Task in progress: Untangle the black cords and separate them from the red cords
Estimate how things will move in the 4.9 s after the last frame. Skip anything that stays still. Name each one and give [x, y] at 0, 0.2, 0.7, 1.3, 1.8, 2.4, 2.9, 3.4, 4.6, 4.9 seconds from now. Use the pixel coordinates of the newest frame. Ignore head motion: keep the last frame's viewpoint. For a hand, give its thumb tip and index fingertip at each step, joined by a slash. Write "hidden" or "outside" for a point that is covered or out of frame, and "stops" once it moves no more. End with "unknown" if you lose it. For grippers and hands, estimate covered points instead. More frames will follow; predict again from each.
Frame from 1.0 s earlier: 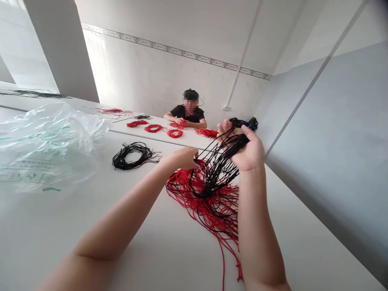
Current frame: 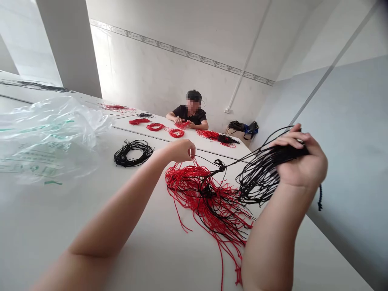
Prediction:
bundle of black cords: [270, 162] [276, 166] [264, 176] [263, 168] [252, 158] [233, 155] [243, 156] [258, 167] [277, 170] [284, 173]
tangled clump of black cords: [207, 188] [208, 188] [209, 186] [204, 175] [199, 178] [200, 183] [200, 184] [201, 186] [198, 197] [198, 197]
left hand: [189, 160]/[192, 159] [183, 165]/[189, 159] [220, 176]/[204, 177] [196, 145]/[184, 149] [212, 130]/[215, 138] [221, 149]/[221, 136] [219, 155]/[207, 159] [212, 175]/[205, 175] [210, 137]/[214, 135] [211, 141]/[217, 136]
right hand: [303, 136]/[307, 126] [316, 137]/[317, 126] [303, 126]/[268, 116] [296, 125]/[269, 119] [262, 128]/[248, 128] [228, 132]/[219, 138] [248, 127]/[235, 127] [273, 126]/[259, 119] [331, 126]/[307, 114] [347, 127]/[328, 119]

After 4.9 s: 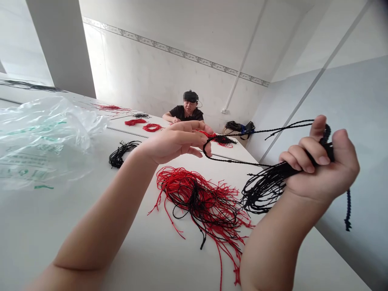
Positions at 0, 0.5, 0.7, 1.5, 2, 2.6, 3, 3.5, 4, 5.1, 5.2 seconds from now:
bundle of black cords: [280, 173] [282, 178] [281, 174] [277, 168] [279, 167] [280, 165] [281, 167] [281, 168] [275, 167] [231, 159] [245, 157]
tangled clump of black cords: [195, 200] [195, 200] [195, 200] [195, 200] [198, 202] [205, 185] [200, 192] [198, 196] [199, 184] [200, 185] [202, 183]
left hand: [208, 142]/[214, 137] [216, 143]/[215, 152] [218, 140]/[210, 155] [214, 158]/[212, 151] [192, 195]/[201, 197] [206, 154]/[207, 155] [204, 166]/[204, 160] [195, 194]/[192, 190] [202, 164]/[196, 166] [210, 165]/[207, 158] [201, 165]/[200, 160]
right hand: [338, 128]/[320, 120] [354, 135]/[335, 161] [333, 139]/[330, 165] [347, 139]/[329, 144] [343, 143]/[336, 133] [320, 134]/[317, 132] [323, 135]/[318, 132] [324, 136]/[321, 136] [312, 133]/[307, 134] [243, 130]/[242, 136] [252, 134]/[257, 138]

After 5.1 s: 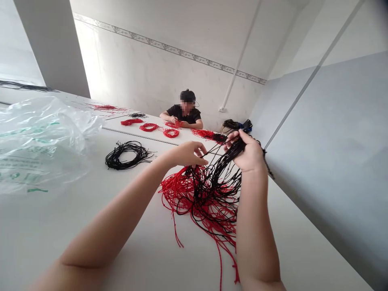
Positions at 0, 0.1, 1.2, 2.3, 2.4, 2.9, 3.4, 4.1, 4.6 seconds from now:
bundle of black cords: [229, 158] [243, 155] [240, 163] [271, 169] [271, 170] [258, 166] [246, 161] [224, 154] [255, 165]
tangled pile of red and black cords: [197, 195] [197, 194] [187, 193] [173, 200] [175, 200] [182, 202] stops
tangled clump of black cords: [199, 184] [201, 182] [187, 185] [187, 169] [188, 169] [187, 177] [184, 167] [191, 162] [186, 158]
left hand: [209, 164]/[205, 157] [200, 165]/[198, 160] [198, 179]/[209, 155] [205, 127]/[202, 140] [205, 128]/[201, 141] [202, 145]/[201, 148] [199, 129]/[198, 134] [195, 112]/[195, 112] [119, 74]/[111, 79]
right hand: [241, 129]/[240, 135] [250, 132]/[255, 136] [256, 127]/[255, 124] [307, 141]/[304, 135] [305, 139]/[307, 126] [287, 132]/[286, 122] [268, 130]/[267, 119] [209, 137]/[207, 142] [250, 137]/[246, 129]

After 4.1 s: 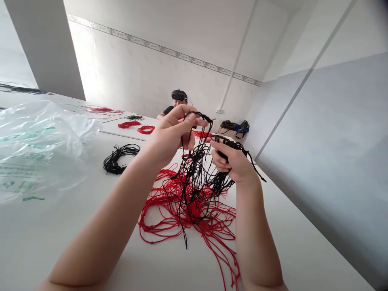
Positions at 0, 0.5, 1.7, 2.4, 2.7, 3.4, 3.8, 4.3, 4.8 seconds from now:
bundle of black cords: [226, 158] [254, 167] [266, 169] [275, 168] [278, 170] [274, 164] [256, 165] [269, 167] [291, 168]
tangled clump of black cords: [195, 168] [188, 163] [179, 191] [198, 171] [196, 170] [193, 180] [194, 190] [196, 194] [208, 166]
left hand: [197, 118]/[197, 117] [121, 80]/[113, 86] [214, 165]/[205, 178] [171, 141]/[170, 145] [161, 135]/[161, 138] [163, 150]/[166, 150] [214, 181]/[219, 179] [224, 186]/[219, 185] [200, 143]/[200, 142]
right hand: [211, 141]/[208, 146] [249, 140]/[245, 132] [292, 141]/[292, 124] [310, 150]/[320, 144] [311, 151]/[323, 144] [304, 146]/[312, 131] [279, 139]/[283, 123] [299, 143]/[307, 125] [327, 156]/[338, 142]

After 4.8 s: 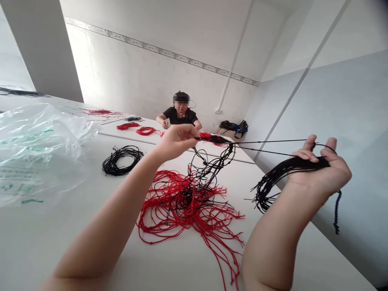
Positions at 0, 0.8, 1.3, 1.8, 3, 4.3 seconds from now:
bundle of black cords: [288, 167] [256, 158] [255, 159] [255, 160] [241, 164] [279, 171]
tangled clump of black cords: [206, 166] [193, 185] [195, 180] [188, 179] [190, 190] [211, 197]
left hand: [198, 143]/[198, 142] [196, 128]/[194, 138] [203, 111]/[213, 127] [182, 111]/[175, 110] [198, 177]/[197, 171] [225, 181]/[227, 181]
right hand: [322, 154]/[333, 140] [269, 131]/[276, 118] unknown

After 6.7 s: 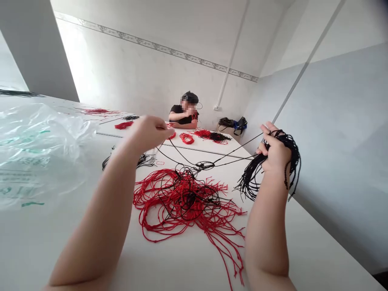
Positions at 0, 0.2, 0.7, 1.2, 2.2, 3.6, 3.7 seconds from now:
bundle of black cords: [261, 160] [258, 163] [259, 162] [257, 160] [259, 162] [261, 209] [262, 209]
tangled pile of red and black cords: [184, 205] [184, 205] [184, 205] [184, 205] [184, 205] [186, 202] [179, 192]
tangled clump of black cords: hidden [200, 189] [200, 181] [198, 156] [203, 197] [207, 197] [197, 187]
right hand: [263, 135]/[265, 123] [266, 132]/[265, 119] [268, 131]/[267, 118] [264, 137]/[263, 128] [277, 130]/[276, 117] [282, 185]/[284, 185] [286, 186]/[289, 188]

